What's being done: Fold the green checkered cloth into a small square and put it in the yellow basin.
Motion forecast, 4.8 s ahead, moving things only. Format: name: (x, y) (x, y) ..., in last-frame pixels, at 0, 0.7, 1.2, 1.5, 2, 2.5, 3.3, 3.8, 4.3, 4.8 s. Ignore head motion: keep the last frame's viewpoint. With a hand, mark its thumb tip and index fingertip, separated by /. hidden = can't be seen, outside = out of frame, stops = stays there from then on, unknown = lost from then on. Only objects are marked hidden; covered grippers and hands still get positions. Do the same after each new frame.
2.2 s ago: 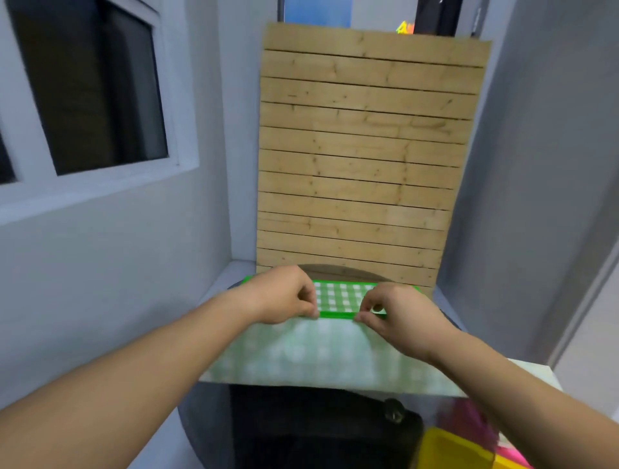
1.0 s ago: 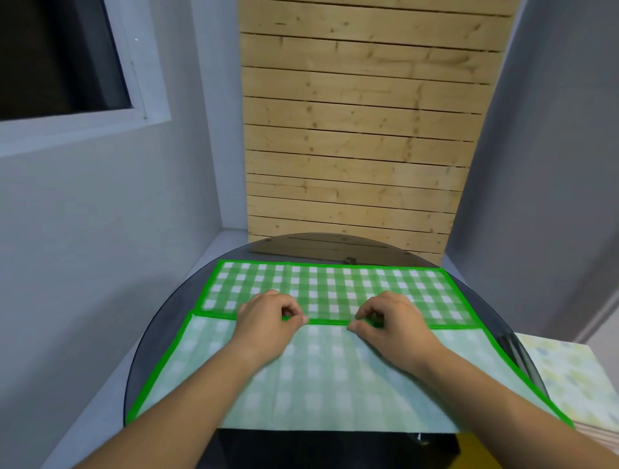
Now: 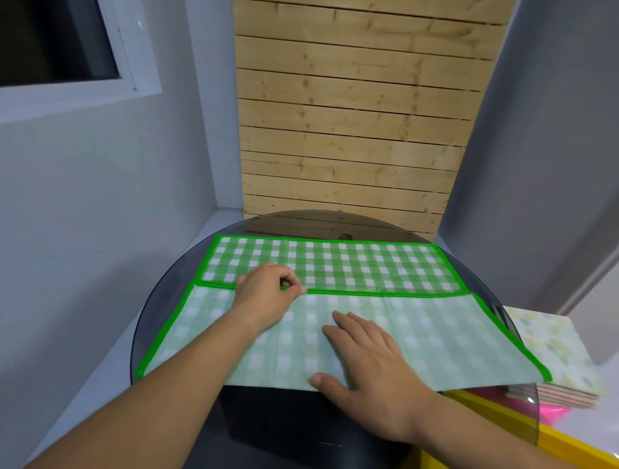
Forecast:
green checkered cloth: (329, 306) (337, 310) (338, 316) (338, 316) (338, 316) (338, 316) (338, 316) (324, 312) (325, 308) (344, 300)
left hand: (307, 283)/(299, 289) (301, 336)/(307, 309) (275, 369)/(266, 324) (198, 365)/(201, 319) (196, 361)/(230, 303) (306, 331)/(306, 300) (324, 314)/(316, 291) (328, 307)/(307, 270) (328, 306)/(306, 265) (333, 299)/(319, 257)
right hand: (314, 373)/(323, 319) (314, 376)/(322, 322) (312, 380)/(322, 323) (315, 382)/(322, 324) (312, 382)/(320, 323) (315, 377)/(324, 322) (431, 311)/(432, 299) (384, 244)/(395, 235) (376, 237)/(391, 242) (400, 231)/(411, 241)

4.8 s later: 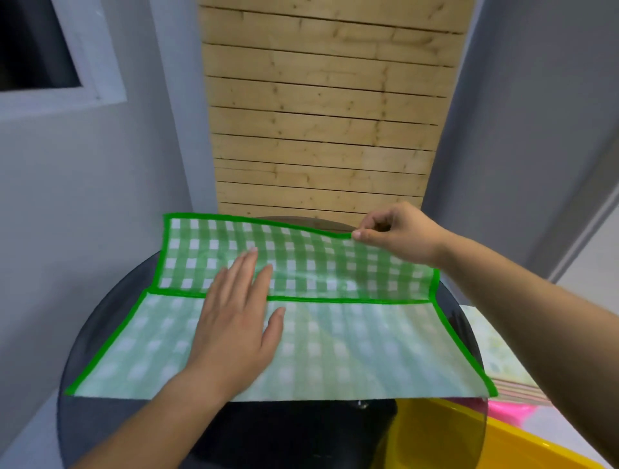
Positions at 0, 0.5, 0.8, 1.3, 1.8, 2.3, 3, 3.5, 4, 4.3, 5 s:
green checkered cloth: (290, 308) (286, 357) (285, 364) (285, 366) (291, 370) (290, 365) (290, 360) stops
left hand: (281, 307)/(268, 263) (285, 383)/(287, 320) (283, 406)/(297, 352) (282, 405)/(299, 351) (284, 416)/(302, 357) (287, 405)/(303, 365) (280, 346)/(272, 303) (263, 336)/(247, 294) (236, 324)/(212, 290) (202, 315)/(172, 290) (281, 339)/(270, 299)
right hand: (350, 235)/(362, 244) (372, 372)/(379, 374) (379, 412)/(380, 409) (392, 403)/(398, 414) (405, 402)/(408, 412) (332, 348)/(330, 317) (303, 337)/(307, 300) (288, 335)/(294, 301) (280, 340)/(285, 300) (279, 341)/(284, 301) (362, 324)/(373, 293)

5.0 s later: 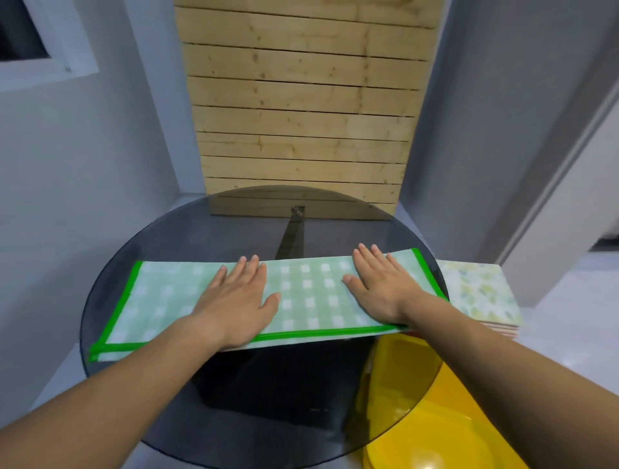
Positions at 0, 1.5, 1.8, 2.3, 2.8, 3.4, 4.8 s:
green checkered cloth: (282, 300) (288, 325) (284, 317) (279, 326) (285, 332) (279, 279) (283, 284)
left hand: (275, 289)/(263, 257) (271, 327)/(272, 292) (273, 361)/(278, 302) (278, 419)/(294, 350) (277, 423)/(296, 354) (204, 269)/(250, 292) (280, 342)/(277, 297)
right hand: (346, 274)/(356, 248) (312, 322)/(318, 285) (310, 324)/(310, 293) (315, 459)/(317, 421) outside/(329, 444) (309, 259)/(313, 266) (296, 339)/(313, 308)

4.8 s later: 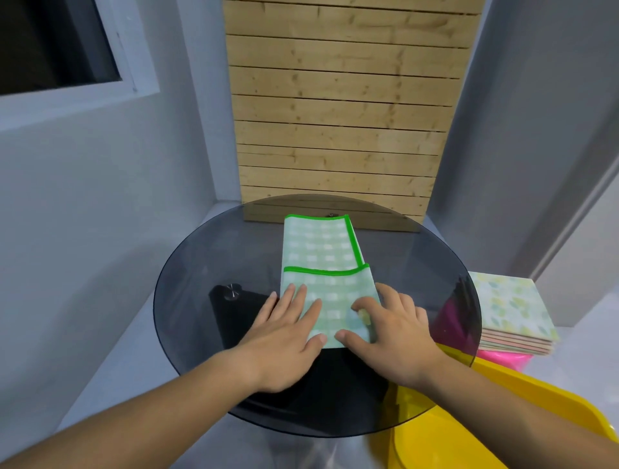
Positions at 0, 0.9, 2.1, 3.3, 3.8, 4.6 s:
green checkered cloth: (325, 280) (326, 283) (318, 269) (328, 281) stops
left hand: (321, 331)/(318, 292) (302, 334)/(306, 294) (309, 324)/(299, 281) (298, 284)/(289, 260) (330, 293)/(299, 273) (312, 300)/(296, 264)
right hand: (337, 328)/(350, 304) (378, 330)/(367, 296) (356, 273)/(348, 278) (362, 292)/(360, 287) (337, 293)/(359, 297) (370, 297)/(366, 272)

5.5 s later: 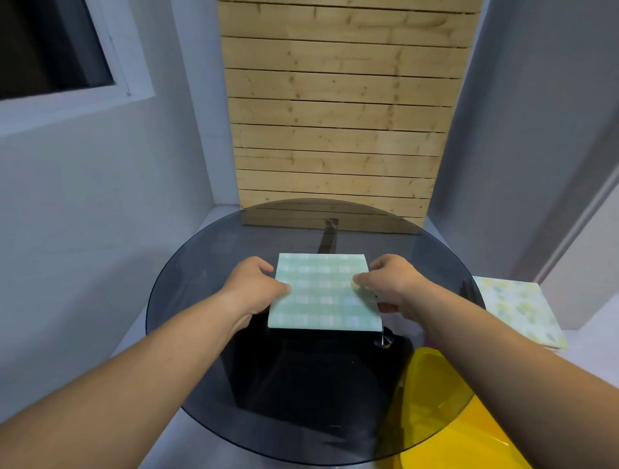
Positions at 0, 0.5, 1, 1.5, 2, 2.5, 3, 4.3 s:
green checkered cloth: (324, 291) (387, 290) (605, 320) (529, 301) (515, 309) (510, 310) (514, 320) outside
stack of folded patterned cloths: (522, 309) (522, 309) (522, 309) (522, 309) (522, 309) (577, 335) (580, 340) hidden
left hand: (289, 289)/(274, 273) (344, 288)/(334, 266) (556, 316)/(564, 303) (511, 299)/(499, 292) (502, 307)/(476, 292) (505, 295)/(483, 306) (507, 307)/(492, 311) (495, 460)/(482, 453)
right hand: (357, 279)/(369, 281) (422, 282)/(444, 257) outside (560, 299)/(562, 299) (539, 309)/(545, 308) (532, 297)/(527, 316) (531, 308)/(525, 328) (517, 453)/(512, 457)

